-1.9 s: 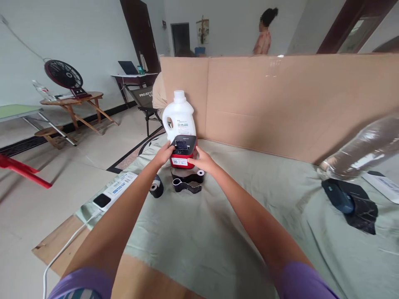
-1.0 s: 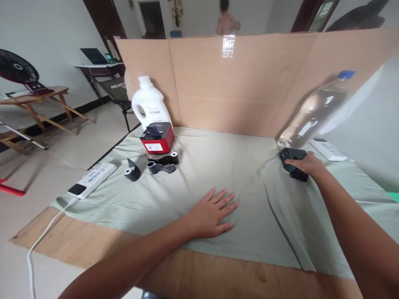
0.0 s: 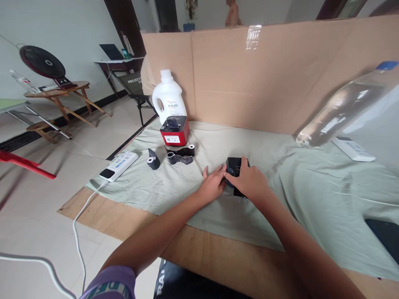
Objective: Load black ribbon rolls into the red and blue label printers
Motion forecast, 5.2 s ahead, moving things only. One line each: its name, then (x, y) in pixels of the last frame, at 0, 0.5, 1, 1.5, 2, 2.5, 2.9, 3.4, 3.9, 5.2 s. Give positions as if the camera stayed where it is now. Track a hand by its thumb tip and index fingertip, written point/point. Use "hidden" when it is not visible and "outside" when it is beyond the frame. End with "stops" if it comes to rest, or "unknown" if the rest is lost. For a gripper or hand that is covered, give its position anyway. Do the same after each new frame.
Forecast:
dark blue label printer: (235, 172) (239, 175) (241, 175) (242, 176) (242, 176) (241, 175) (242, 171) (243, 176) (242, 172) (242, 172)
black ribbon roll with crinkled end: hidden hidden hidden hidden hidden hidden (241, 171) (241, 165) (243, 165) (200, 165)
left hand: (223, 181)/(231, 167) (223, 180)/(231, 167) (219, 178)/(233, 169) (223, 176)/(231, 168) (224, 177)/(231, 167) (222, 175)/(232, 162) (224, 166)/(233, 155) (240, 169)/(245, 167) (239, 165)/(248, 163) (204, 158)/(204, 156)
right hand: (225, 173)/(243, 159) (237, 161)/(241, 162) (254, 155)/(245, 158) (262, 159)/(258, 162) (265, 164)/(258, 169) (264, 164)/(258, 169) (265, 164)/(260, 169) (266, 162)/(261, 167) (264, 162)/(259, 167) (260, 163)/(255, 165)

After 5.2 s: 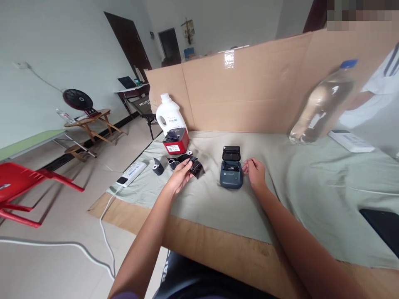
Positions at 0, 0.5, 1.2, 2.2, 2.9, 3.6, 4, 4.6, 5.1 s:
black ribbon roll with crinkled end: (193, 167) (171, 174) (193, 187) (194, 186) (197, 186) (185, 183) (173, 179) stops
left hand: (193, 161)/(196, 160) (175, 179)/(176, 168) (195, 197)/(192, 181) (195, 196)/(192, 179) (200, 195)/(199, 175) (181, 180)/(183, 175) (169, 177)/(172, 174) (174, 177)/(174, 176) (172, 177)/(176, 181)
right hand: (247, 162)/(244, 164) (243, 163)/(240, 165) (202, 183)/(199, 176) (204, 183)/(200, 177) (201, 187)/(198, 178) (201, 184)/(202, 173) (202, 184)/(201, 176) (203, 185)/(201, 177) (202, 184)/(201, 183)

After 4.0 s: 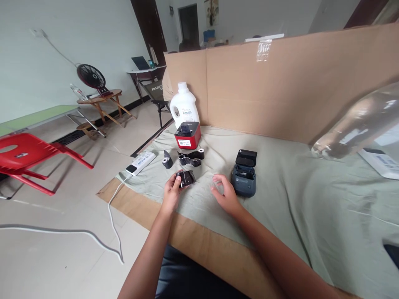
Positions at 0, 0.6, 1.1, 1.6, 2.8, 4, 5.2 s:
black ribbon roll with crinkled end: (184, 178) (184, 178) (183, 178) (187, 175) (165, 169) (171, 167) (171, 167)
black ribbon roll with white core: (199, 154) (199, 154) (199, 154) (199, 154) (199, 154) (205, 143) (243, 172)
left hand: (180, 176)/(183, 171) (184, 175)/(184, 173) (183, 175)/(185, 180) (187, 175)/(186, 175) (170, 169)/(165, 163) (206, 141)/(203, 141) (245, 182)/(235, 168)
right hand: (212, 187)/(213, 179) (214, 189)/(212, 181) (213, 188)/(211, 185) (210, 194)/(208, 193) (211, 192)/(210, 194) (216, 193)/(213, 193) (250, 174)/(248, 169)

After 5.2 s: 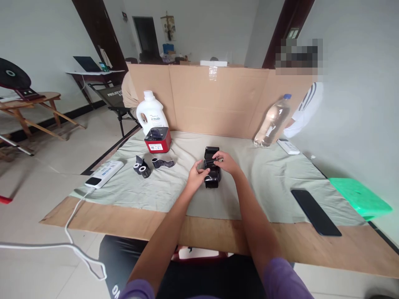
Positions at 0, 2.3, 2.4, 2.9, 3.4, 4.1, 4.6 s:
dark blue label printer: (213, 172) (213, 172) (213, 172) (213, 171) (213, 172) (209, 162) (259, 154)
left hand: (212, 169)/(204, 162) (209, 172)/(210, 172) (209, 172)/(210, 172) (209, 172)/(209, 173) (206, 167)/(205, 165) (201, 162)/(200, 159) (256, 151)/(255, 148)
right hand: (215, 163)/(213, 160) (228, 155)/(226, 142) (221, 147)/(219, 137) (214, 164)/(211, 160) (214, 166)/(215, 161) (212, 151)/(210, 153) (270, 148)/(266, 150)

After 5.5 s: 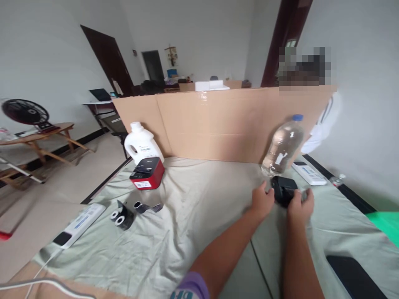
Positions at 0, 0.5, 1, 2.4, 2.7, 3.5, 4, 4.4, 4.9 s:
red label printer: (147, 174) (147, 174) (150, 173) (208, 200) (209, 200) (209, 200) stops
left hand: (270, 188)/(265, 180) (131, 172)/(127, 168) (136, 171)/(140, 170) (190, 218)/(189, 200) (193, 224)/(189, 202) (189, 216)/(192, 202) (187, 208)/(193, 203) stops
right hand: (296, 189)/(306, 185) (187, 186)/(189, 177) (146, 182)/(156, 163) (208, 219)/(226, 196) (209, 219)/(223, 197) stops

